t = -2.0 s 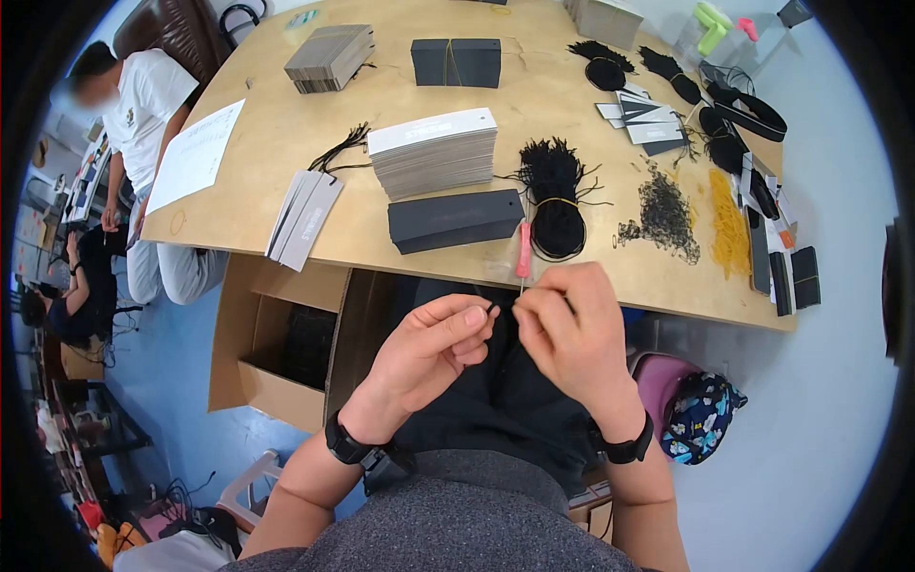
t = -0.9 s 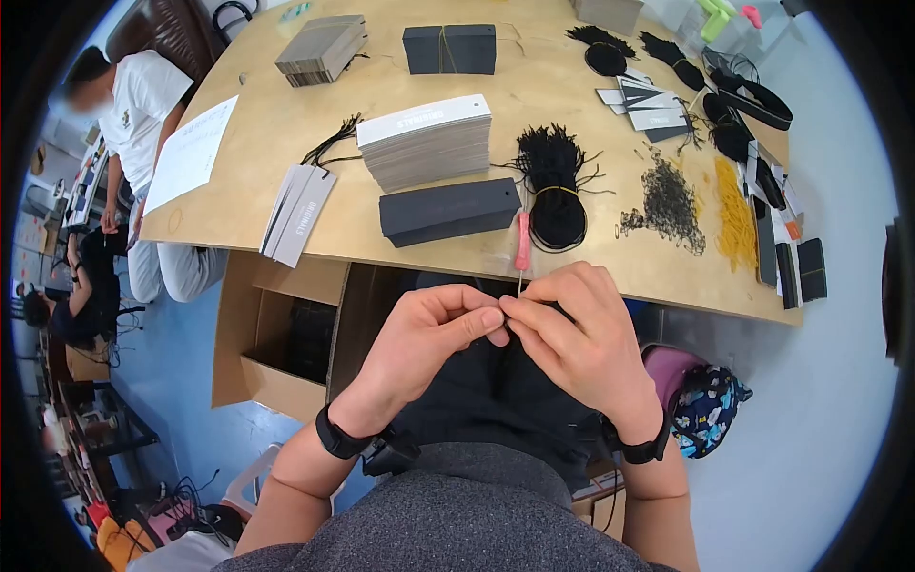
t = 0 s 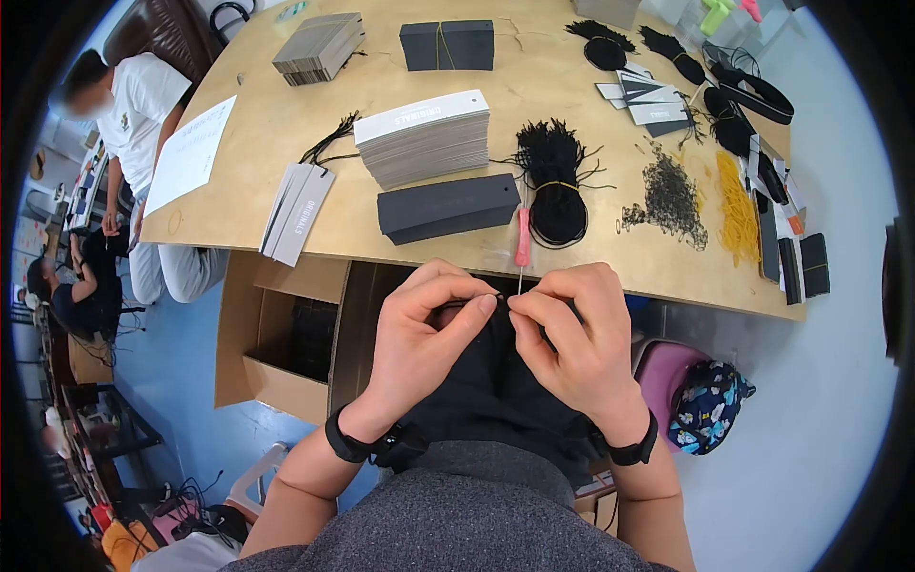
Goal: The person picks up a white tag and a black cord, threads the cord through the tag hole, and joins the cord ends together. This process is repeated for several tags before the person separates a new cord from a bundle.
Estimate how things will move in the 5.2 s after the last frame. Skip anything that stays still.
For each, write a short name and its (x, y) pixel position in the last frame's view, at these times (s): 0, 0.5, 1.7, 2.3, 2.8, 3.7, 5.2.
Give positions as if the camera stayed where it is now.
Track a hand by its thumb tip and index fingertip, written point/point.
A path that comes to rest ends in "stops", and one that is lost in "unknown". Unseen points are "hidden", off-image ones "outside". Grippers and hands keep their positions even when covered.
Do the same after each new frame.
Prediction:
white paper tag: (422, 113) (422, 113) (422, 113) (439, 104) (472, 192) (495, 315) (490, 353)
black cord: (483, 299) (500, 306) (518, 319) (551, 324) (552, 330) (562, 350) (510, 352)
left hand: (489, 303)/(493, 296) (492, 307)/(499, 297) (507, 317)/(518, 285) (446, 112)/(442, 84) (474, 210)/(474, 174) (496, 331)/(500, 293) (481, 365)/(506, 347)
right hand: (519, 315)/(523, 299) (512, 315)/(526, 305) (532, 331)/(525, 279) (560, 327)/(561, 328) (560, 333)/(564, 334) (568, 352)/(571, 354) (525, 340)/(524, 327)

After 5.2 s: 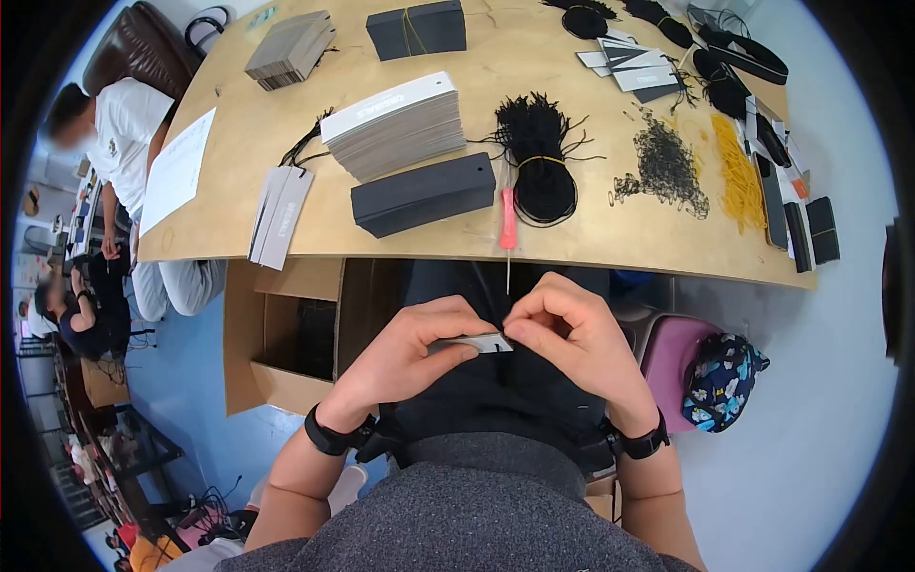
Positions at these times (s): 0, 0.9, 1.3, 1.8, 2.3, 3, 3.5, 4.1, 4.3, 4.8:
white paper tag: (478, 343) (465, 333) (459, 343) (403, 354) (271, 174) (285, 194) (283, 217) stops
black cord: (502, 340) (481, 342) (523, 354) (454, 337) (304, 135) (300, 144) hidden hidden hidden hidden
black cord: hidden hidden hidden hidden hidden hidden (544, 228) (509, 307) (506, 292) (504, 296)
left hand: (471, 356)/(496, 336) (463, 349)/(484, 321) (459, 359)/(480, 322) (387, 364)/(406, 308) (266, 184)/(265, 140) (274, 216)/(269, 172) (480, 309)/(499, 286) (505, 274)/(527, 279) (486, 274)/(512, 276) (456, 276)/(486, 274)
right hand: (514, 327)/(513, 313) (483, 357)/(485, 345) (586, 325)/(573, 337) (599, 315)/(566, 308) (579, 340)/(540, 316) (567, 251)/(564, 235) (544, 254)/(547, 246) (486, 399)/(486, 390) (542, 325)/(554, 305) (538, 300)/(531, 299)

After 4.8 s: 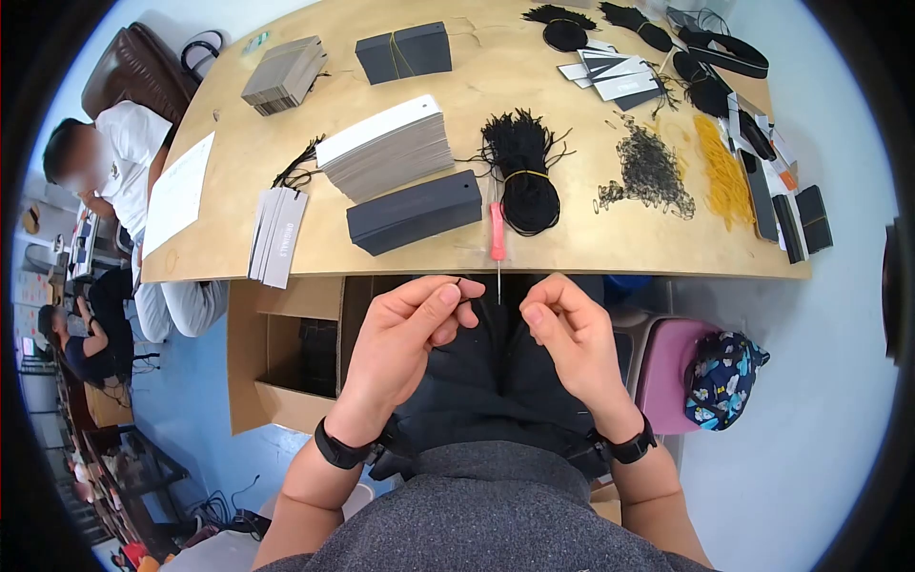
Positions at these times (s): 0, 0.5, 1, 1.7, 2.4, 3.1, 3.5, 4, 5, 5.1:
black cord: (493, 305) (444, 290) (457, 308) (455, 308) (488, 312) (514, 302) (495, 279) (493, 281) (487, 287) (485, 288)
small black safety pin: hidden hidden hidden hidden hidden hidden (600, 203) (515, 279) (497, 287) (495, 288)
left hand: (447, 288)/(476, 284) (407, 278)/(439, 276) (403, 291)/(437, 286) (398, 294)/(433, 291) (483, 320)/(493, 323) (502, 313)/(506, 303) (485, 285)/(492, 278) (484, 286)/(488, 277) (478, 295)/(482, 284) (477, 295)/(481, 284)
right hand: (527, 307)/(521, 307) (503, 293)/(476, 292) (508, 312)/(498, 314) (503, 326)/(503, 319) (512, 327)/(516, 304) (599, 229)/(605, 226) (597, 213)/(605, 211) (527, 268)/(520, 294) (508, 291)/(504, 297) (512, 293)/(520, 273)

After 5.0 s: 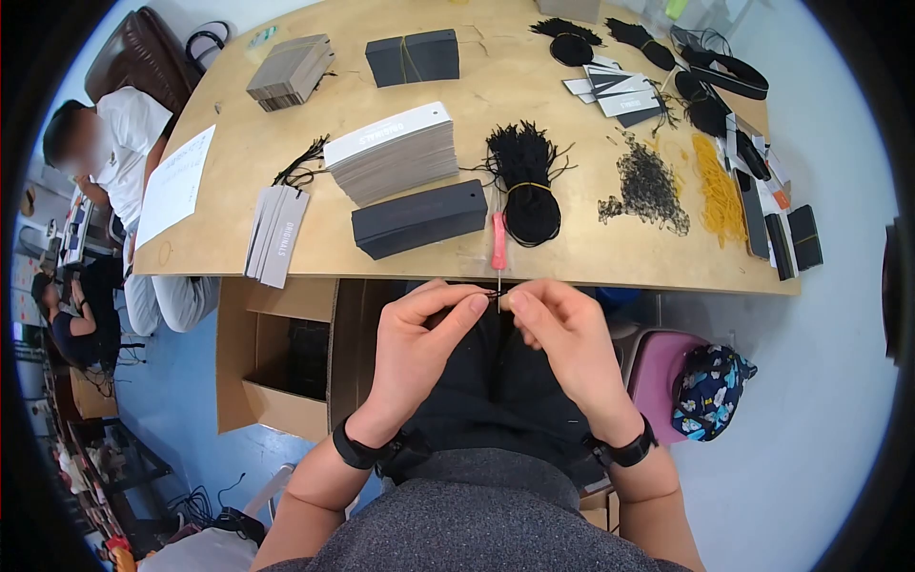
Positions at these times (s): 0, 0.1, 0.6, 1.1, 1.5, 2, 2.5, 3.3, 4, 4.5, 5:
white paper tag: (387, 132) (387, 132) (387, 132) (387, 132) (387, 132) (387, 132) (387, 132) (387, 132) (387, 132) (387, 132) (407, 122)
black cord: (490, 296) (488, 297) (492, 316) (498, 318) (499, 323) (493, 327) (475, 317) (507, 315) (512, 323) (523, 346) (533, 362)
small black safety pin: (500, 296) (499, 297) (508, 301) (499, 318) (499, 323) hidden hidden hidden hidden hidden hidden
left hand: (481, 303)/(485, 293) (480, 303)/(484, 293) (473, 316)/(483, 309) (484, 326)/(492, 306) (487, 323)/(494, 313) (480, 325)/(489, 324) (480, 320)/(481, 313) (487, 324)/(501, 310) (470, 340)/(482, 314) (512, 340)/(530, 319) (415, 123)/(405, 102)
right hand: (511, 301)/(507, 306) (515, 303)/(525, 283) (525, 305)/(533, 295) (504, 331)/(517, 324) (506, 336)/(512, 311) (511, 333)/(504, 315) (514, 317)/(513, 302) (517, 325)/(527, 314) (584, 323)/(593, 318) (537, 351)/(525, 322) (538, 364)/(543, 363)

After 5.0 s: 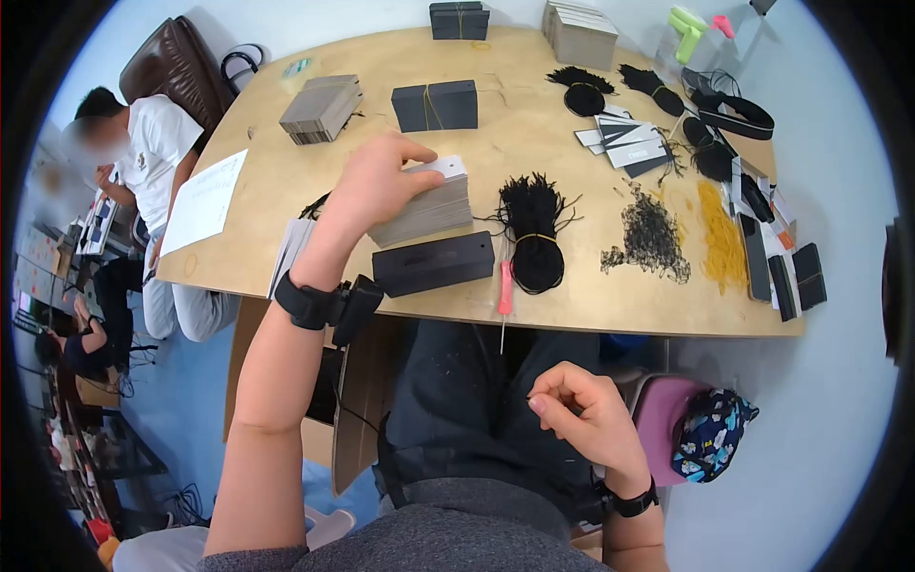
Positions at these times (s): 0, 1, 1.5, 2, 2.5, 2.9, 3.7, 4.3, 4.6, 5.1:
white paper tag: (426, 173) (458, 259) (481, 354) (490, 345) (472, 378) (467, 384) (443, 381) (452, 401) (443, 410) (330, 348)
black cord: (528, 399) (523, 406) (519, 398) (519, 356) (488, 378) (487, 381) (466, 380) (518, 406) (483, 403) (372, 325)
left hand: (433, 175)/(425, 154) (456, 278)/(456, 242) (487, 364)/(489, 339) (490, 356)/(494, 341) (472, 385)/(483, 370) (465, 392)/(476, 379) (454, 375)/(464, 362) (453, 404)/(475, 375) (444, 423)/(468, 393) (320, 353)/(341, 307)
right hand: (531, 401)/(536, 400) (527, 410)/(531, 409) (523, 402)/(529, 401) (523, 361)/(525, 367) (517, 377)/(510, 365) (507, 360)/(501, 372) (470, 396)/(473, 382) (571, 363)/(558, 377) (569, 356)/(558, 373) (562, 365)/(530, 357)

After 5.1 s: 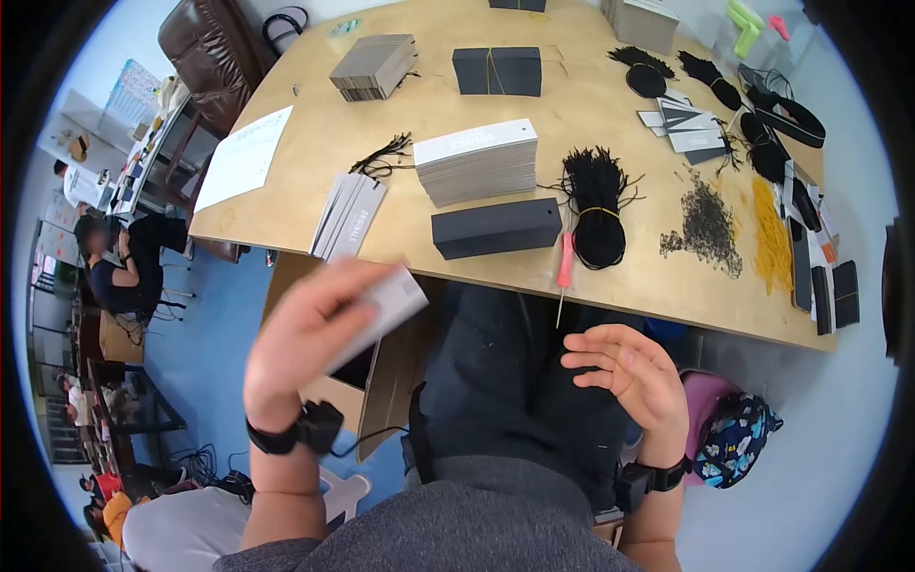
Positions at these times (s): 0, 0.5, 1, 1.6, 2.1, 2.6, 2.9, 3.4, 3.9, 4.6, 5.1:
white paper tag: (380, 307) (363, 214) (360, 229) stops
black cord: (436, 283) (387, 166) (392, 163) hidden hidden hidden hidden hidden hidden hidden hidden
black cord: hidden hidden (597, 257) (569, 325) (574, 319) (583, 325) (567, 332) (558, 331) (559, 337) (551, 312) (550, 313)
left hand: (370, 312)/(398, 264) (348, 209)/(356, 174) (427, 308)/(446, 288) (568, 296)/(590, 310) (562, 325)/(577, 331) (552, 333)/(567, 342) (552, 333)/(556, 354) (548, 335)/(560, 336) (546, 339)/(552, 329) (543, 312)/(548, 309) (543, 316)/(548, 310)
right hand: (622, 345)/(590, 335) (617, 349)/(600, 340) (604, 265)/(609, 258) (554, 396)/(558, 394) (589, 344)/(596, 321) (614, 331)/(618, 326) (581, 340)/(585, 316) (588, 335)/(588, 312) (576, 340)/(587, 331) (673, 255)/(679, 261) (671, 250)/(674, 251)

